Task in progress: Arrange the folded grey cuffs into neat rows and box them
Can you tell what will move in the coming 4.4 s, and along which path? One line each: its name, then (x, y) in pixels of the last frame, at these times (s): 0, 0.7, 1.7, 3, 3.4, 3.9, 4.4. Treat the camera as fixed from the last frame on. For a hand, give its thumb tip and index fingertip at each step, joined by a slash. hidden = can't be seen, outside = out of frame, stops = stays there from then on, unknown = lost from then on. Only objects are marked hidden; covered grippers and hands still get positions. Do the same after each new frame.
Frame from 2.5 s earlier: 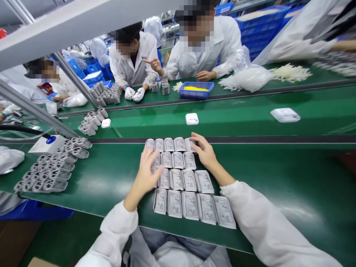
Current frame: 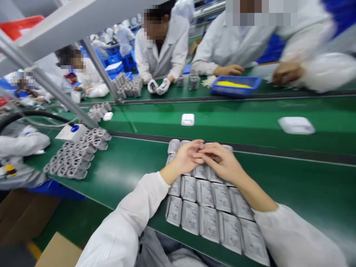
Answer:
left hand: (202, 146)/(202, 142) (203, 144)/(200, 140) (201, 143)/(200, 140) (206, 147)/(208, 141) (209, 148)/(205, 139) (208, 146)/(204, 137) (206, 144)/(202, 138)
right hand: (201, 156)/(198, 155) (201, 153)/(198, 153) (202, 154)/(198, 153) (203, 152)/(204, 153) (204, 149)/(208, 157) (207, 148)/(205, 157) (208, 150)/(204, 154)

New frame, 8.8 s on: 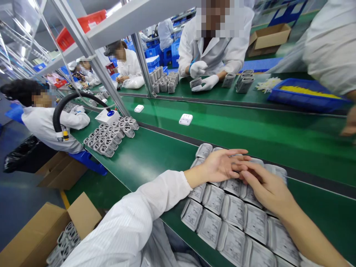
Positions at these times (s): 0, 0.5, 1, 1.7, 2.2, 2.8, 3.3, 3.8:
right hand: (239, 169)/(234, 166) (240, 167)/(231, 164) (239, 165)/(229, 162) (239, 165)/(229, 163) (238, 165)/(229, 163) (238, 166)/(227, 162) (237, 166)/(227, 162) (238, 169)/(230, 165)

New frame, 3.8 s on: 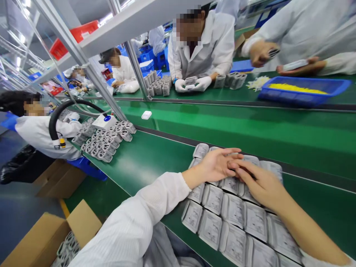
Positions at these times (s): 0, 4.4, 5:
left hand: (234, 153)/(238, 151) (195, 145)/(194, 147) (198, 151)/(201, 143)
right hand: (235, 168)/(228, 164) (326, 168)/(311, 174) (275, 177)/(286, 162)

